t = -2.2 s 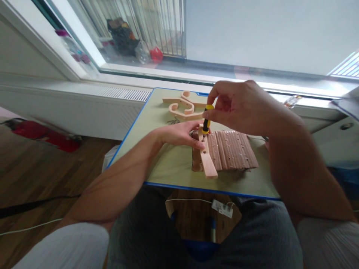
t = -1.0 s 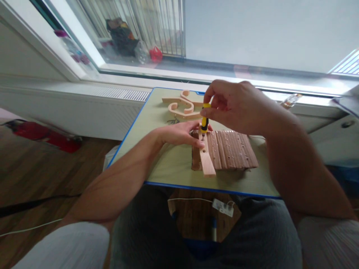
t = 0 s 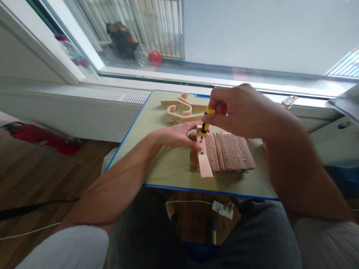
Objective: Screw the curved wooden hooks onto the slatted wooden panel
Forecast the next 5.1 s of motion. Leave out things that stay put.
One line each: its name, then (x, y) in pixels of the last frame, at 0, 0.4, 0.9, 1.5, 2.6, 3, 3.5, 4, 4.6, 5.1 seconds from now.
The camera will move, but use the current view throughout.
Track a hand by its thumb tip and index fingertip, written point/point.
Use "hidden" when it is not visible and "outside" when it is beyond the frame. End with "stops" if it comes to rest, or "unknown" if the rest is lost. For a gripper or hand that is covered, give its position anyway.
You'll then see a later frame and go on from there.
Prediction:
yellow and black screwdriver: (206, 125) (206, 126) (204, 124) (205, 125) (198, 125) (203, 125) stops
left hand: (204, 150)/(209, 132) (204, 151)/(207, 132) (204, 151)/(204, 135) (204, 151)/(205, 135) (204, 151)/(201, 136) (204, 152)/(203, 135) stops
right hand: (205, 117)/(212, 116) (204, 117)/(214, 117) (204, 119)/(199, 113) (202, 118)/(209, 119) (207, 121)/(193, 111) (211, 118)/(201, 112) (206, 117)/(207, 117) (202, 118)/(201, 113) (206, 117)/(208, 116) (202, 116)/(200, 114)

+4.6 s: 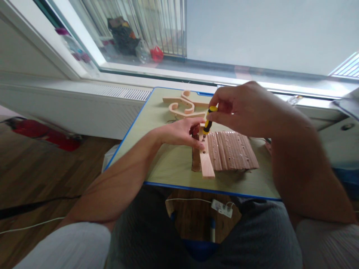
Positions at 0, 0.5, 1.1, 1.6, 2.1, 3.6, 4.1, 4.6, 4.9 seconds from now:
right hand: (210, 116)/(212, 115) (206, 115)/(204, 113) (211, 118)/(212, 119) (203, 116)/(210, 113) (215, 117)/(205, 114) (211, 117)/(213, 118) (206, 117)/(205, 114) (212, 119)/(212, 120) (205, 119)/(214, 119)

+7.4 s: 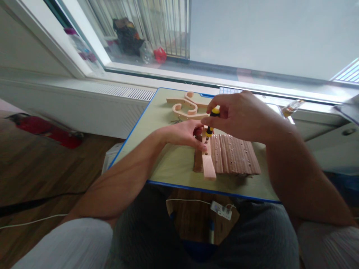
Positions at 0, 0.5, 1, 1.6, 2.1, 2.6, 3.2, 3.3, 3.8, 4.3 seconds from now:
yellow and black screwdriver: (211, 127) (212, 127) (212, 127) (211, 128) (213, 128) (212, 124) (211, 123) (210, 121) (213, 124) (242, 125)
curved wooden hook: (207, 156) (207, 156) (207, 157) (206, 157) (207, 160) (209, 157) (206, 153) (205, 148) (209, 156) (207, 151)
left hand: (210, 151)/(206, 137) (210, 151)/(210, 137) (210, 151)/(209, 136) (208, 152)/(207, 138) (208, 154)/(208, 138) (209, 152)/(210, 131) (207, 149)/(206, 133) (207, 148)/(206, 133) (209, 150)/(208, 134) (184, 127)/(183, 122)
right hand: (206, 120)/(210, 118) (209, 121)/(217, 123) (202, 120)/(215, 120) (209, 124)/(209, 119) (213, 126)/(220, 125) (206, 120)/(214, 122) (207, 127)/(210, 129) (207, 126)/(212, 127) (208, 124)/(216, 127) (237, 119)/(242, 130)

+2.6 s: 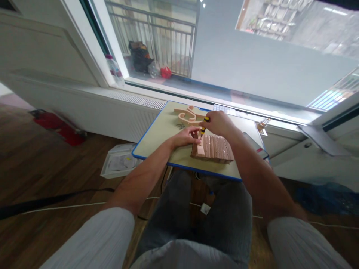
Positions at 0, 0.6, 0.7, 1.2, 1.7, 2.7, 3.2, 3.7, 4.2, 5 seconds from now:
yellow and black screwdriver: (204, 126) (203, 125) (203, 125) (204, 126) (221, 127) (209, 134) stops
curved wooden hook: (201, 146) (199, 143) (199, 140) (201, 144) (200, 142) (201, 141) (201, 140) stops
slatted wooden panel: (213, 147) (213, 147) (213, 147) (213, 147) (213, 147) (212, 142) (212, 139) (212, 135) stops
small dark screw: hidden hidden hidden hidden (186, 127) (189, 128) (196, 140) (197, 137) (197, 135) (207, 121)
left hand: (201, 143)/(203, 132) (200, 142)/(200, 133) (200, 142)/(200, 133) (202, 142)/(201, 134) (186, 128)/(185, 125) (189, 130)/(188, 131) (196, 140)/(194, 142) (197, 138)/(195, 139) (198, 136)/(196, 137) (205, 115)/(204, 114)
right hand: (200, 123)/(205, 125) (201, 127)/(203, 129) (201, 127)/(204, 128) (201, 125)/(206, 128) (218, 124)/(221, 131) (206, 143)/(204, 141) (204, 140)/(202, 140) (205, 137)/(204, 138) (205, 136)/(204, 137) (204, 133)/(203, 134)

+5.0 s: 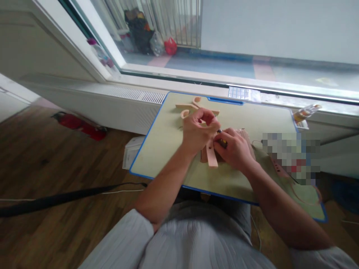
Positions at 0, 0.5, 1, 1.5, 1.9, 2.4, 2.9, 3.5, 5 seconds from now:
yellow and black screwdriver: (222, 139) (221, 132) (222, 128) (221, 130) (220, 130) (229, 131) (222, 121) (221, 127) (219, 130)
small dark screw: (219, 130) (214, 135) (213, 139) (212, 142) stops
left hand: (216, 120)/(215, 120) (215, 134)/(211, 134) (213, 142)/(213, 142) stops
right hand: (216, 142)/(215, 142) (217, 139)/(216, 140) (217, 139)/(215, 138) (215, 142)/(214, 141) (214, 142)/(213, 141) (219, 140)/(221, 128) (214, 126)/(221, 126) (214, 130)/(219, 129) (215, 133)/(215, 129)

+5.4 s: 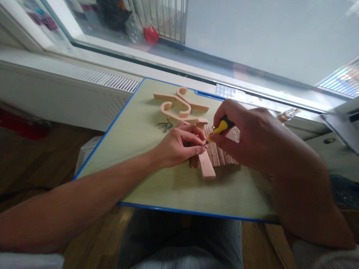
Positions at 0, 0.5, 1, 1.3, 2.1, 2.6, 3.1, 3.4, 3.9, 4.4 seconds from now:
yellow and black screwdriver: (219, 129) (217, 130) (217, 128) (216, 125) (218, 127) (217, 125) (217, 122) (216, 124) (211, 123) (211, 124)
left hand: (208, 149)/(206, 150) (207, 149)/(206, 150) (206, 150)/(206, 150) (206, 150)/(208, 149) (207, 150)/(207, 149) (208, 148)/(207, 145) (208, 145)/(207, 145) (210, 146)/(208, 145) (209, 142)/(210, 143) (209, 143)/(211, 145)
right hand: (214, 135)/(218, 129) (213, 136)/(217, 130) (207, 134)/(216, 129) (204, 129)/(210, 124) (214, 134)/(212, 128) (200, 129)/(215, 125) (204, 126)/(215, 118) (220, 125)/(212, 113) (201, 120)/(211, 115) (208, 121)/(203, 111)

